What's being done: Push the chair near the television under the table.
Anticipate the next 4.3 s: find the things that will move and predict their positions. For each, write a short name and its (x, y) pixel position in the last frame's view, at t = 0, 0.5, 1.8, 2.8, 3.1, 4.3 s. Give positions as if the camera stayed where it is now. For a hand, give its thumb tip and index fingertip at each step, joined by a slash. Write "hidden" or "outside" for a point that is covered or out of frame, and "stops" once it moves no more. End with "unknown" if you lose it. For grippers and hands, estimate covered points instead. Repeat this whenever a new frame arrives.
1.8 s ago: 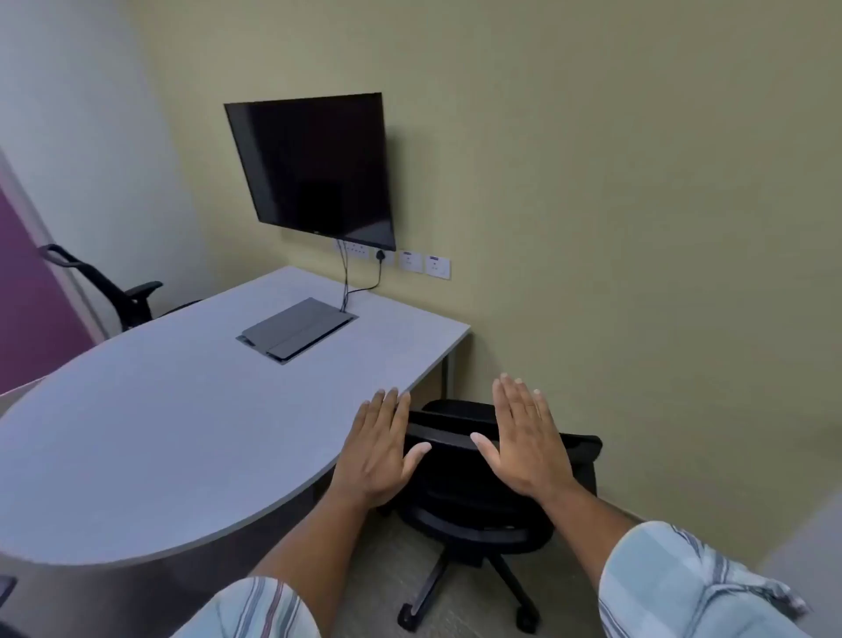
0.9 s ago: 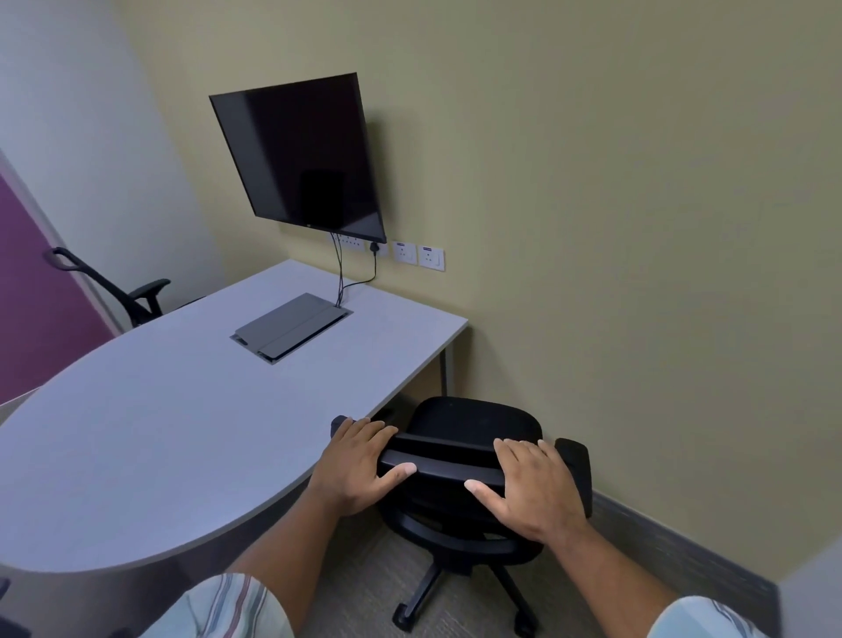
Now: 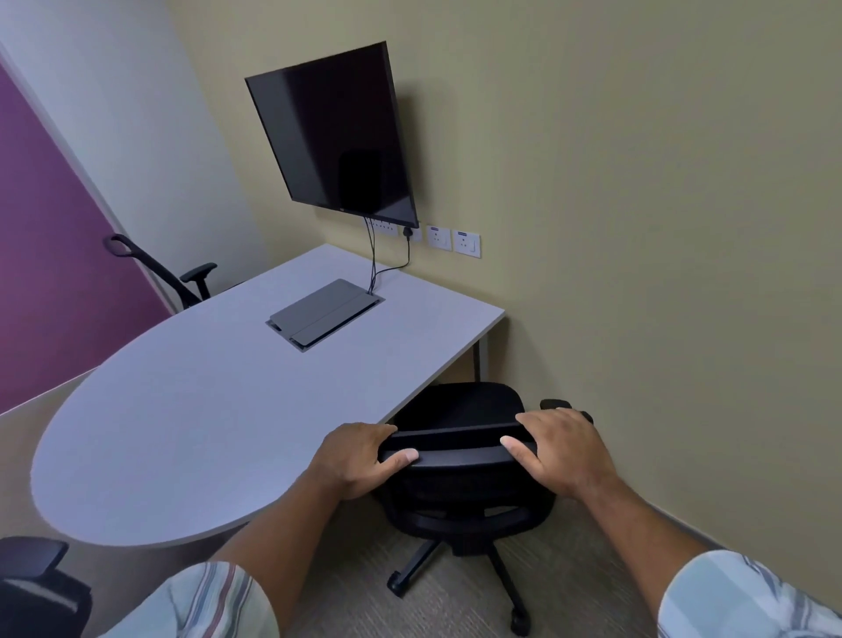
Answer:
black office chair: (463, 480) (445, 454) (469, 389) (448, 365) (450, 363) (401, 401)
left hand: (413, 447)/(396, 433) (424, 434)/(412, 405) (453, 364)/(428, 362) (425, 340)/(413, 356) (420, 341)/(400, 350) (229, 424)/(166, 414)
right hand: (506, 431)/(525, 423) (514, 388)/(525, 386) (494, 315)/(498, 320) (471, 297)/(476, 304) (473, 298)/(472, 292) (306, 343)/(314, 309)

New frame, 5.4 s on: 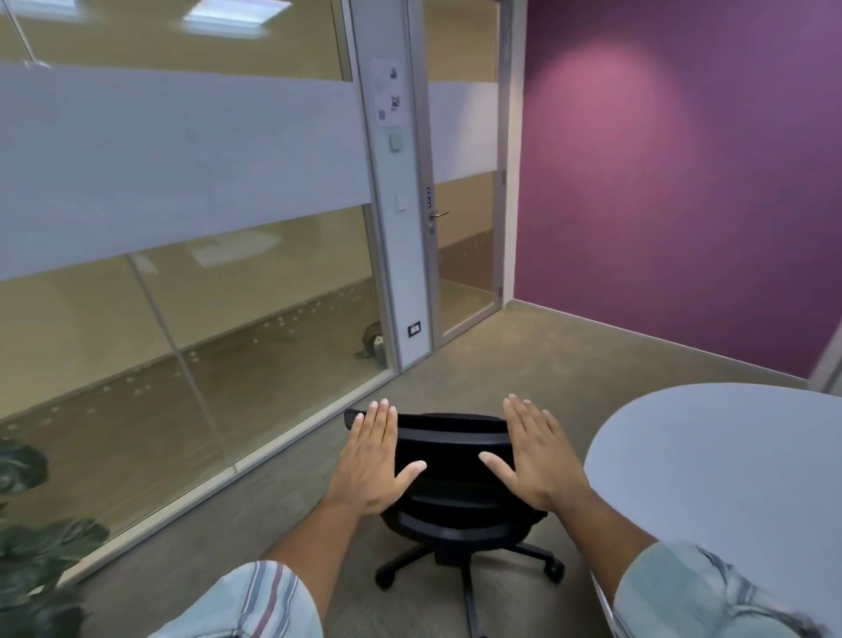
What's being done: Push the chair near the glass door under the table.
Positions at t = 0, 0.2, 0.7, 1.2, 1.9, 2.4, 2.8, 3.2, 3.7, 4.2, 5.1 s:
black office chair: (455, 484) (448, 488) (452, 482) (452, 484) (462, 470) (467, 459) (469, 443) (485, 425) (499, 408) (504, 398) (524, 388)
left hand: (422, 458)/(389, 406) (421, 452)/(396, 400) (413, 419)/(400, 413) (409, 409)/(399, 417) (404, 386)/(406, 386) (403, 371)/(406, 375) (410, 354)/(420, 358) (422, 333)/(431, 338) (447, 320)/(455, 327) (473, 313)/(480, 324) (510, 316)/(517, 327)
right hand: (484, 448)/(508, 402) (471, 443)/(490, 398) (474, 439)/(506, 437) (468, 439)/(509, 442) (439, 424)/(475, 440) (422, 408)/(455, 427) (415, 386)/(451, 409) (416, 367)/(461, 373) (438, 349)/(460, 370) (463, 349)/(480, 367) (500, 346)/(515, 370)

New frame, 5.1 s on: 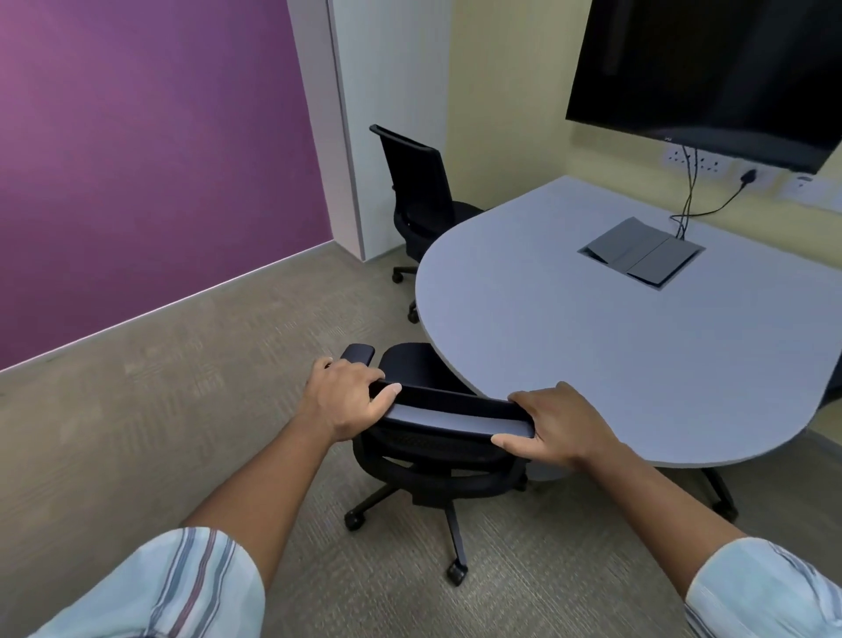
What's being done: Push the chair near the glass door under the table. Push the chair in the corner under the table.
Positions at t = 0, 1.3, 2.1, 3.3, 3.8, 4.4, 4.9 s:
black office chair: (437, 434) (428, 434) (429, 433) (414, 377) stops
left hand: (395, 382)/(381, 386) (311, 335)/(321, 335) (304, 320)/(319, 318) (302, 234)/(313, 214) (295, 193)/(302, 175) (284, 154)/(289, 138) (329, 141)/(331, 127)
right hand: (494, 428)/(533, 426) (338, 406)/(390, 420) (318, 388)/(374, 394) (327, 241)/(385, 243) (314, 199)/(352, 197) (298, 154)/(332, 146) (349, 144)/(374, 135)

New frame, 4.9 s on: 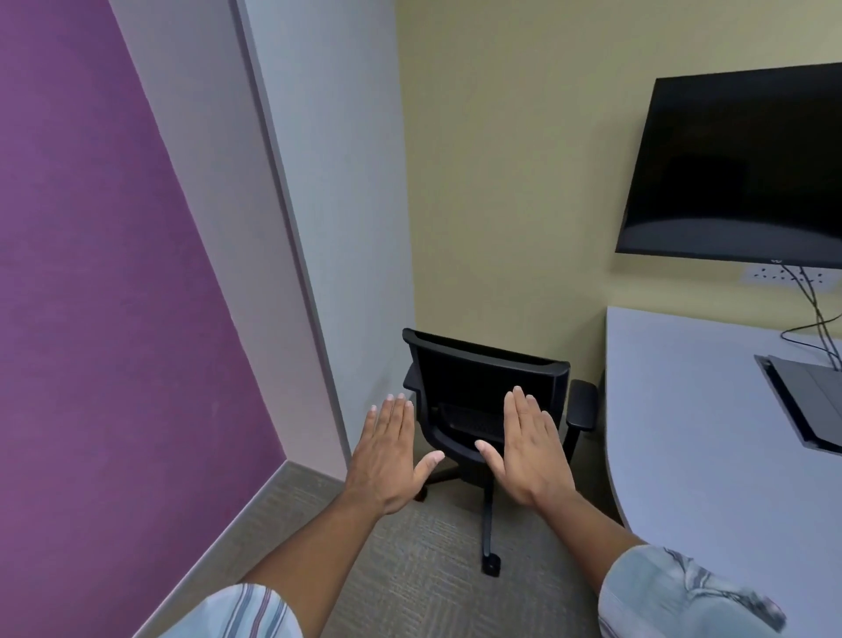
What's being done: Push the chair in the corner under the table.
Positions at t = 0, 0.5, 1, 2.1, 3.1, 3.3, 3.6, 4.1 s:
black office chair: (480, 408) (480, 408) (483, 411) (502, 410) (538, 399) (546, 396) (553, 392) (567, 388)
left hand: (440, 449)/(406, 400) (446, 363)/(425, 331) (448, 335)/(442, 339) (457, 319)/(465, 322) (502, 289)/(512, 294) (514, 288)/(525, 293) (530, 286)/(543, 292) (549, 282)/(562, 288)
right hand: (482, 438)/(512, 396) (488, 362)/(517, 342) (478, 340)/(509, 364) (474, 329)/(494, 357) (499, 309)/(515, 339) (506, 303)/(522, 331) (519, 292)/(538, 321) (538, 288)/(552, 319)

